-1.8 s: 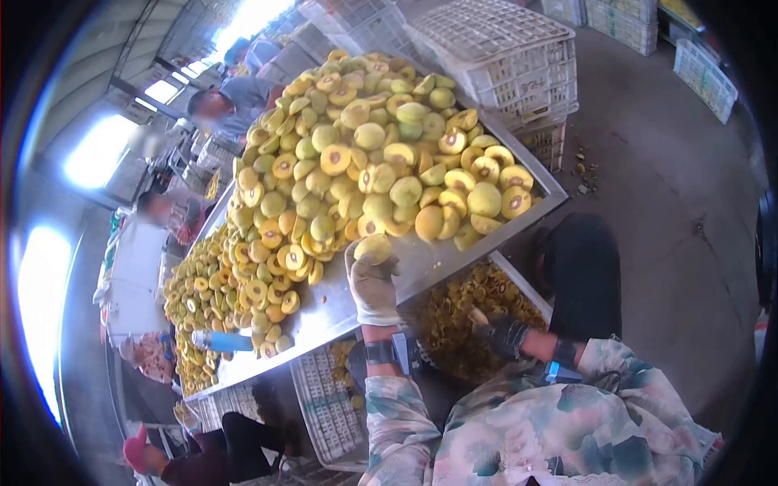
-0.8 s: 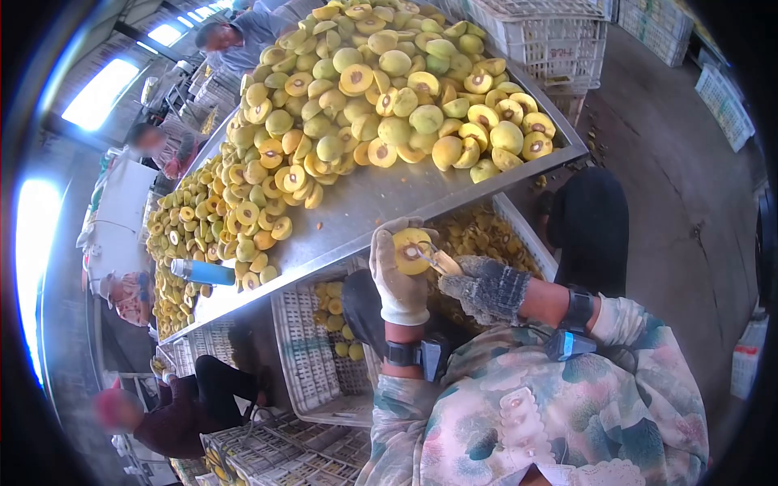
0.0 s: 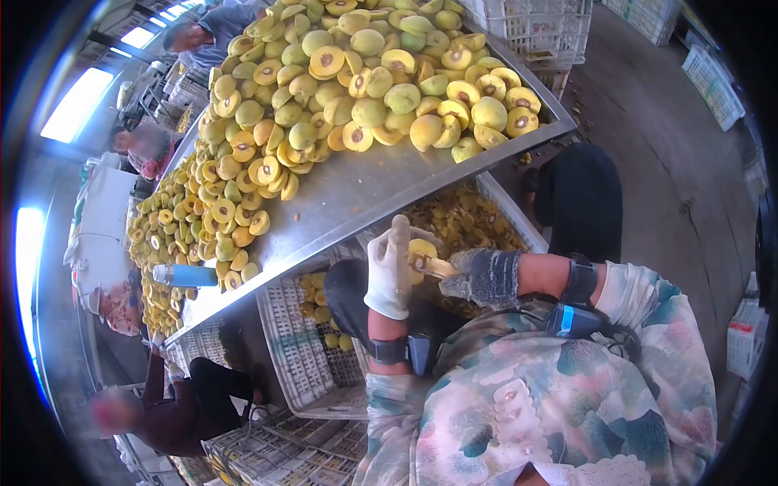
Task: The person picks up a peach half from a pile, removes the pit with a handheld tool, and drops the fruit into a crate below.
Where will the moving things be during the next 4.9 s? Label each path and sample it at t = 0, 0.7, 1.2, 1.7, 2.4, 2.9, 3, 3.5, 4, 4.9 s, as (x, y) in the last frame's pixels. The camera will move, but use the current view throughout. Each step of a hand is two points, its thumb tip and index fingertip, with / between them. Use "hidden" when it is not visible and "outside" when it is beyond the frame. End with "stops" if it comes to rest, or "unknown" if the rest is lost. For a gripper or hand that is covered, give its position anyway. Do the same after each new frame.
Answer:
wooden-handled pitting tool: (438, 267) (433, 261) (428, 269) (444, 269) (467, 244) (472, 235) (480, 227) (441, 223) (437, 239) (428, 276)
yellow peach half: (419, 258) (421, 243) (417, 249) (330, 285) hidden hidden hidden hidden hidden hidden
orange-yellow peach half: (425, 132) (425, 132) (425, 132) (425, 132) (425, 132) (425, 128) (411, 139) (412, 206) (419, 216) (387, 233)
left hand: (389, 216)/(426, 238) (398, 213)/(426, 228) (388, 219)/(422, 227) (294, 278)/(313, 265) (405, 223)/(401, 204) (431, 148)/(431, 116) (418, 143)/(407, 124) (375, 192)/(398, 182) (387, 208)/(403, 199) (350, 237)/(390, 219)
right hand: (439, 292)/(447, 286) (447, 282)/(430, 285) (450, 272)/(436, 291) (455, 288)/(458, 295) (463, 251)/(465, 265) (469, 249)/(471, 257) (475, 239)/(474, 246) (441, 240)/(438, 248) (432, 260)/(422, 257) (434, 292)/(424, 295)

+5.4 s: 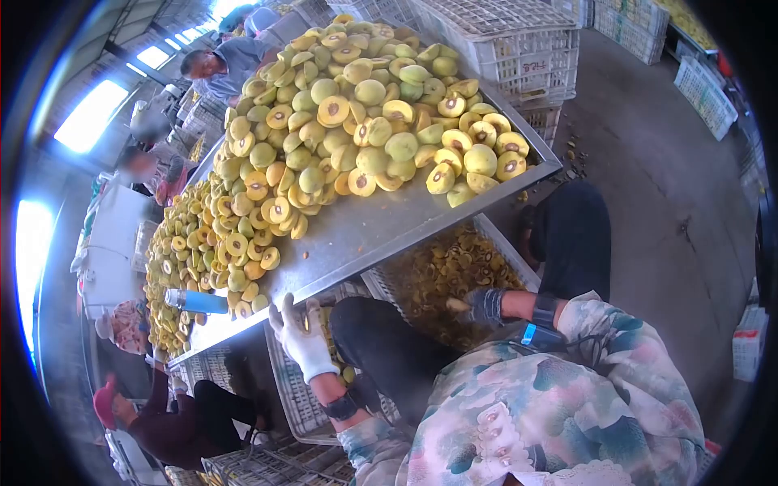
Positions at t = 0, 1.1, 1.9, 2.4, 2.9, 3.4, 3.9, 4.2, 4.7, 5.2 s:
wooden-handled pitting tool: (456, 305) (446, 244) (433, 288) (433, 300) (426, 292) (446, 298) (448, 119) (316, 72) (259, 62) (257, 101)
yellow peach half: (440, 179) (403, 231) (414, 282) (422, 287) (407, 269) hidden hidden hidden hidden hidden
heap of peach halves: (355, 112) (355, 112) (355, 112) (355, 112) (355, 112) (355, 112) (355, 112) (355, 112) (332, 134) (331, 151)
left hand: (310, 306)/(288, 299) (387, 218)/(398, 208) (389, 266)/(405, 255) (404, 264)/(418, 258) (374, 258)/(401, 246) (285, 317)/(256, 305) (230, 239)/(199, 232) (213, 178)/(186, 172) (242, 98)/(236, 99) (250, 125)/(251, 119)
right hand: (458, 326)/(466, 320) (444, 267)/(444, 271) (433, 311)/(436, 320) (449, 307)/(445, 326) (445, 296)/(438, 316) (448, 314)/(454, 322) (447, 143)/(449, 140) (319, 87)/(315, 77) (261, 75)/(258, 64) (258, 113)/(263, 100)

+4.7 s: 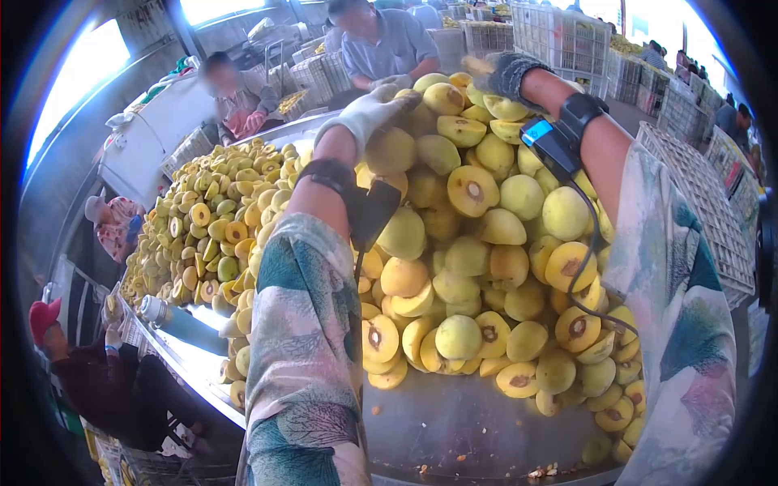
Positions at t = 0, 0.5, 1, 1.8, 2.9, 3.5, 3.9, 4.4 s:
wooden-handled pitting tool: (479, 66) (454, 131) (480, 315) (565, 454) outside outside outside outside
heap of peach halves: (468, 213) (456, 239) (457, 298) (459, 228) stops
left hand: (416, 98)/(398, 89) (416, 165)/(416, 148) (445, 339)/(434, 282) outside/(422, 479) outside outside outside outside
right hand: (473, 87)/(470, 66) (450, 159)/(459, 134) (484, 338)/(484, 309) (538, 478)/(569, 443) outside outside outside outside

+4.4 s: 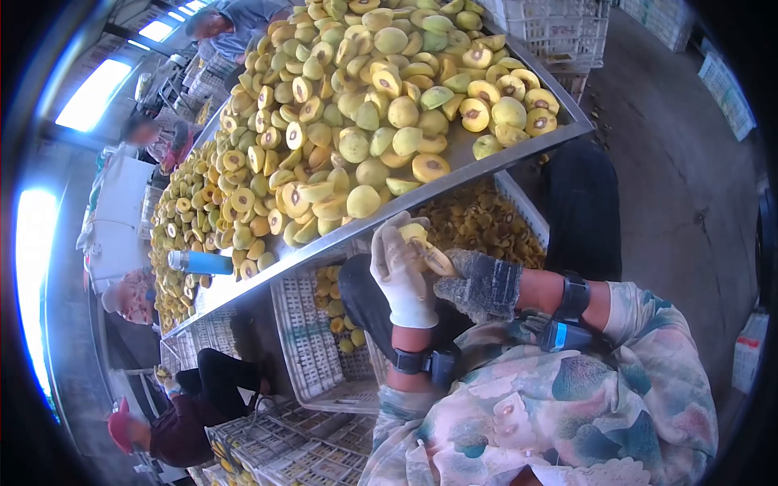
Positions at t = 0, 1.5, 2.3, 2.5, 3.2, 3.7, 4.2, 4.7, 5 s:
wooden-handled pitting tool: (436, 259) (462, 258) (433, 232) (429, 233) (442, 233) (442, 245) (441, 253) (435, 264) (429, 267)
yellow peach half: (363, 202) (363, 202) (390, 216) (402, 220) (401, 223) (415, 235) (419, 239) (411, 252) (413, 251)
left hand: (387, 232)/(399, 219) (363, 214)/(334, 184) (345, 213)/(386, 192) (358, 216)/(395, 195) (370, 227)/(384, 199) (386, 225)/(404, 203) (395, 236)/(404, 212) (379, 233)/(412, 220) (385, 229)/(406, 228)
right hand: (433, 290)/(427, 279) (459, 276)/(466, 279) (433, 257)/(434, 233) (428, 258)/(433, 237) (442, 258)/(444, 239) (442, 269)/(440, 248) (438, 280)/(433, 259) (430, 286)/(424, 269) (427, 288)/(424, 278)

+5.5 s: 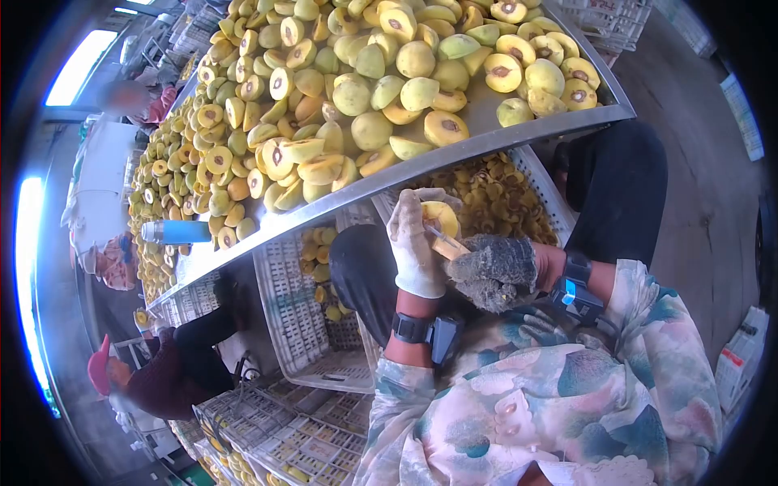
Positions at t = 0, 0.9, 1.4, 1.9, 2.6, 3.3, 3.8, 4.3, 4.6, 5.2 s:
wooden-handled pitting tool: (447, 248) (480, 230) (482, 221) (484, 214) (481, 217) (491, 223) (495, 233) (486, 240) (482, 246) (493, 220)
yellow peach half: (320, 170) (320, 170) (328, 168) (413, 188) (469, 202) (474, 199) (486, 210) (481, 217) (476, 212) hidden
left hand: (405, 195)/(441, 198) (287, 208)/(257, 213) (324, 165)/(305, 162) (346, 180)/(395, 158) (420, 165)/(465, 175) (480, 191)/(458, 168) (479, 183)/(485, 186) (471, 188)/(482, 196) (432, 190)/(473, 182) (290, 239)/(249, 232)
right hand: (470, 253)/(449, 264) (477, 253)/(475, 257) (482, 243)/(475, 242) (488, 247)/(471, 236) (486, 242)/(490, 224) (487, 250)/(478, 239) (517, 246)/(494, 255) (508, 247)/(486, 258) (508, 249)/(486, 269) (491, 234)/(498, 250)

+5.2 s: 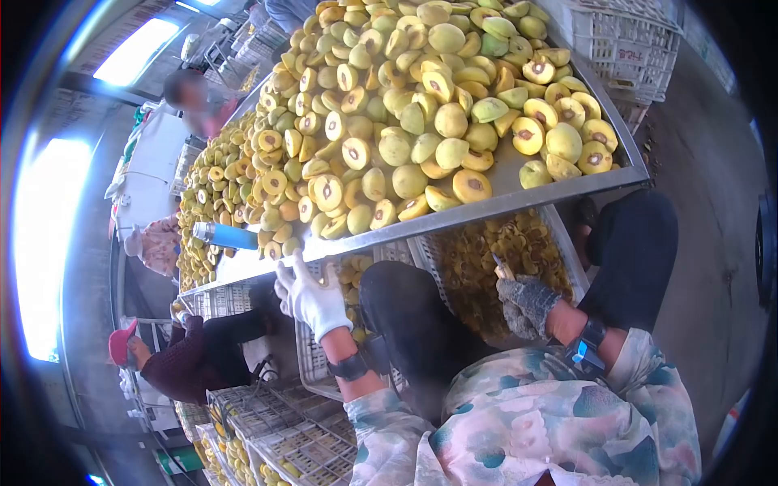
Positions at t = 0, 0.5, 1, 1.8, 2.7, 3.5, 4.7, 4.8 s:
wooden-handled pitting tool: (503, 271) (493, 271) (494, 272) (477, 260) (487, 284) (498, 277) (476, 265) (475, 266)
yellow-green peach half: (360, 219) (357, 214) (353, 209) (447, 253) (471, 266) hidden hidden hidden
yellow-green peach half: (383, 215) (383, 215) (383, 215) (383, 215) (383, 215) (383, 215) (415, 243) (425, 243)
left hand: (329, 264)/(295, 253) (376, 222)/(357, 212) (358, 207)/(346, 196) (424, 240)/(444, 230) (454, 249)/(477, 239) (342, 256)/(321, 249) (380, 237)/(405, 209) (393, 241)/(408, 209)
right hand: (500, 283)/(504, 298) (490, 282)/(495, 291) (489, 288)/(491, 293) (469, 284)/(472, 280) (508, 300)/(482, 298) (496, 284)/(496, 299) (472, 288)/(467, 283) (471, 290)/(467, 287)

